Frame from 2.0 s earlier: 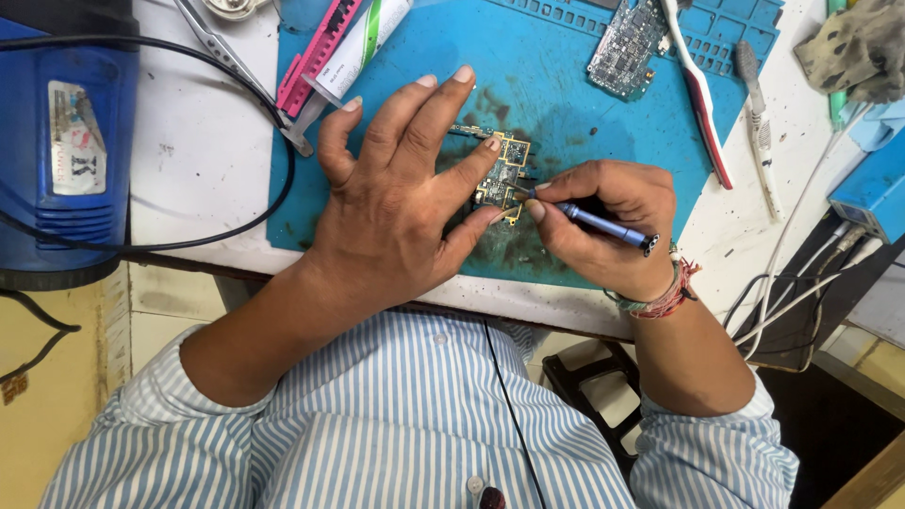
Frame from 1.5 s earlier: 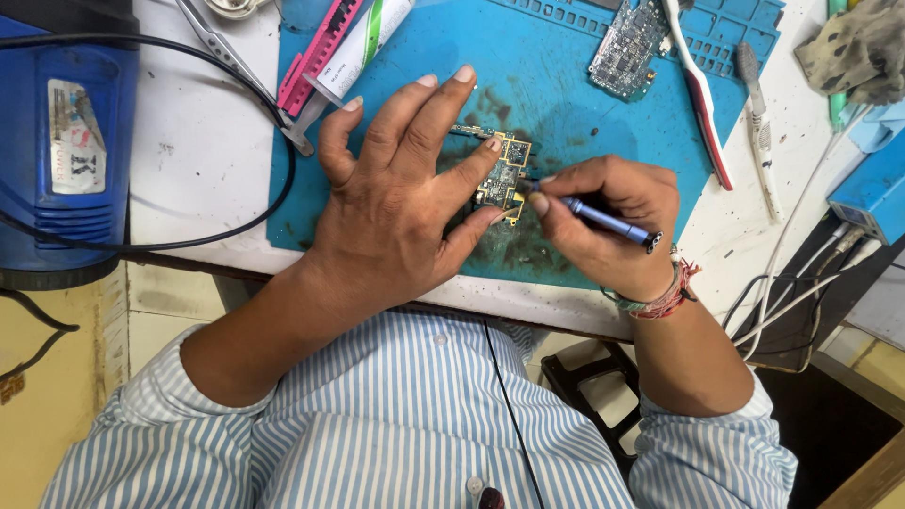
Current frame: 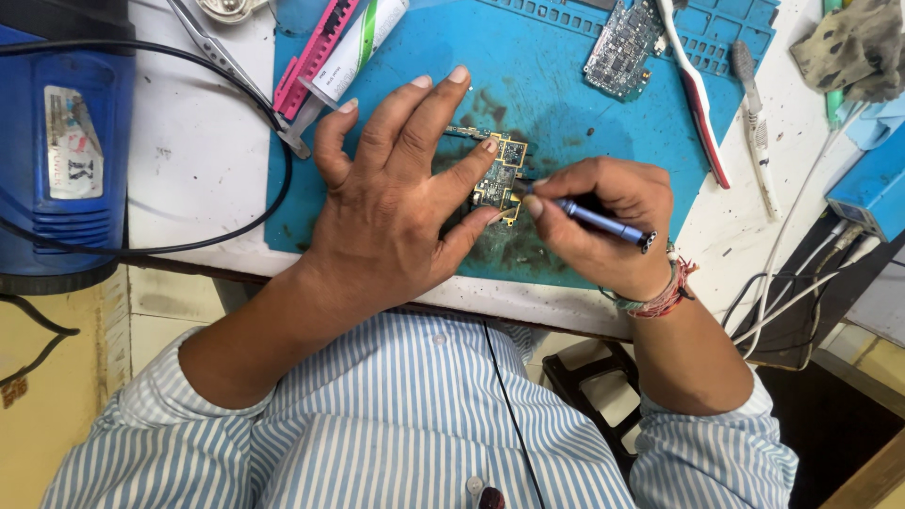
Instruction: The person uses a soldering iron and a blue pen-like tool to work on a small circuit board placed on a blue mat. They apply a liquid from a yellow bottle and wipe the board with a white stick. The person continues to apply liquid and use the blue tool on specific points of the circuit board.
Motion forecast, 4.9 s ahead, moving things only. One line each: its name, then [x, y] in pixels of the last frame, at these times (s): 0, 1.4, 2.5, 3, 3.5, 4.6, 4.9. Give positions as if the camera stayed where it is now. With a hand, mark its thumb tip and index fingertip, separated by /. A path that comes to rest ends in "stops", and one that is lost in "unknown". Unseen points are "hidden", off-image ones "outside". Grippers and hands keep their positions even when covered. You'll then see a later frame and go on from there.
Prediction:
blue pen-like tool: [585, 215] [594, 215] [598, 209] [595, 214] [578, 222] [570, 224] [568, 221]
left hand: [489, 218]/[479, 157] [490, 219]/[481, 157] [504, 226]/[451, 158] [489, 214]/[474, 151] [470, 213]/[466, 162] [456, 205]/[471, 143] [459, 211]/[470, 155]
right hand: [534, 199]/[548, 191] [541, 197]/[560, 197] [553, 186]/[566, 181] [552, 195]/[568, 185] [532, 211]/[546, 199] [523, 216]/[536, 199] [522, 216]/[535, 196]

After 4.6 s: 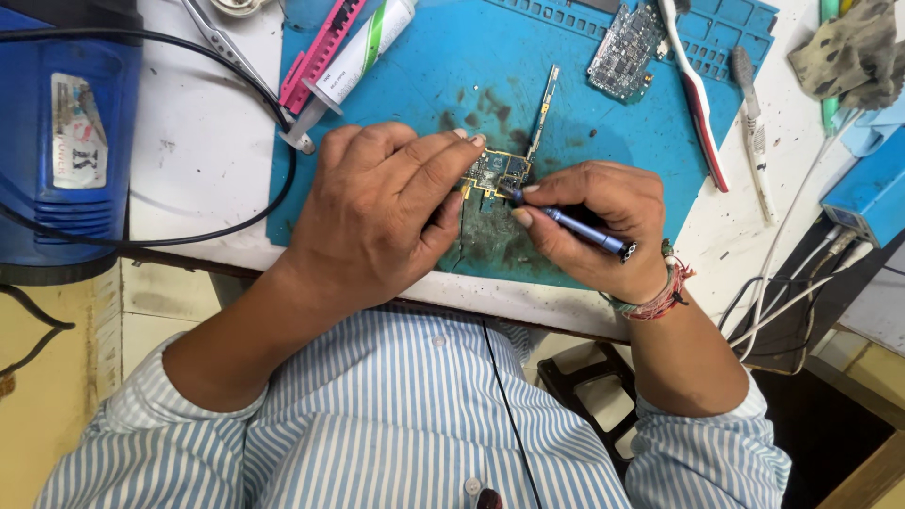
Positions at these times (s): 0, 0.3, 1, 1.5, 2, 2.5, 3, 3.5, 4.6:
left hand: [455, 200]/[470, 138] [458, 206]/[469, 150] [460, 205]/[462, 166] stops

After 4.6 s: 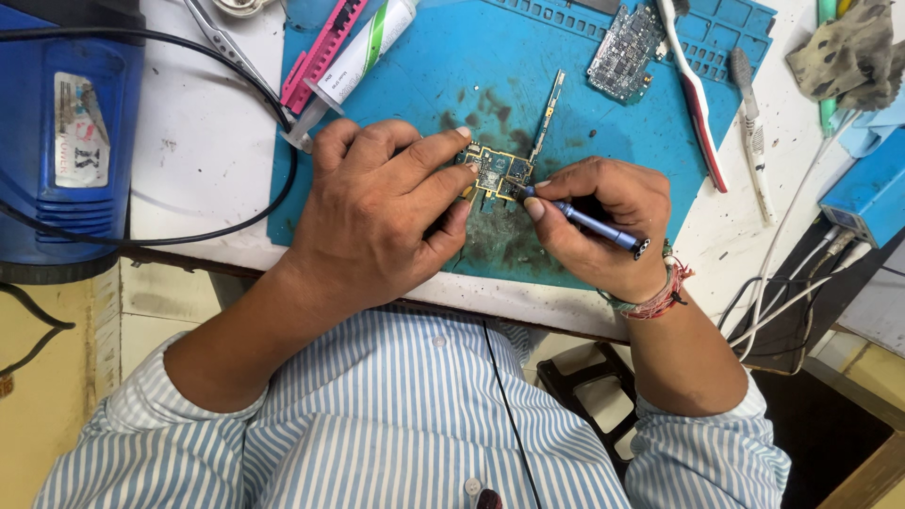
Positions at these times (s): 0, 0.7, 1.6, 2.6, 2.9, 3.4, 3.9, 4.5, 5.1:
gold-edged circuit board with a long narrow arm: [498, 171] [497, 171] [494, 161] [494, 148] [494, 148] [494, 148] [494, 148] [494, 148] [486, 151]
blue pen-like tool: [578, 216] [574, 218] [548, 247] [612, 169] [611, 161] [608, 167] [601, 169] [614, 159] [558, 200]
white syringe tube with green stripe: [361, 52] [361, 52] [361, 52] [458, 109] [459, 114] [458, 115] [455, 115] [416, 46] [361, 13]
left hand: [461, 204]/[463, 168] [463, 205]/[464, 169] [473, 217]/[475, 191] [413, 115]/[459, 77] [398, 119]/[456, 83] [387, 122]/[453, 87] [384, 122]/[449, 87] [368, 85]/[398, 21] [448, 187]/[445, 143]
right hand: [536, 200]/[549, 194] [531, 202]/[545, 193] [504, 250]/[518, 229] [588, 161]/[597, 142] [586, 157]/[596, 139] [584, 163]/[591, 145] [578, 165]/[586, 146] [590, 157]/[600, 132] [535, 195]/[547, 184]

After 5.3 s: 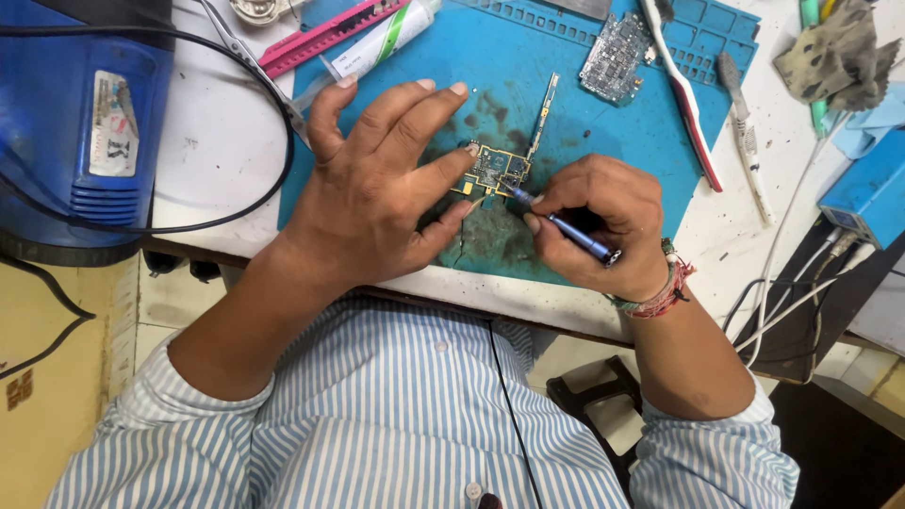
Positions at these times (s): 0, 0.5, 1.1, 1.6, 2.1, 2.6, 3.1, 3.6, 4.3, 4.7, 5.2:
gold-edged circuit board with a long narrow arm: [493, 168] [496, 168] [496, 167] [494, 168] [493, 169] [479, 151] [485, 148] stops
blue pen-like tool: [560, 222] [562, 225] [562, 222] [558, 229] [569, 219] [574, 207] [598, 169] [551, 190] stops
left hand: [462, 205]/[459, 161] [465, 201]/[458, 164] [464, 201]/[457, 163] [462, 199]/[458, 162] [459, 202]/[464, 148] [466, 199]/[445, 143] [471, 202]/[448, 146] [487, 203]/[446, 142] [475, 195]/[446, 143] stops
right hand: [537, 217]/[546, 203] [545, 225]/[542, 210] [545, 222]/[543, 207] [541, 224]/[540, 209] [546, 213]/[551, 200] [567, 202]/[562, 183] [596, 172]/[615, 147] [531, 187]/[542, 168] [529, 191]/[539, 173] [525, 189]/[536, 169] [526, 187]/[535, 166]

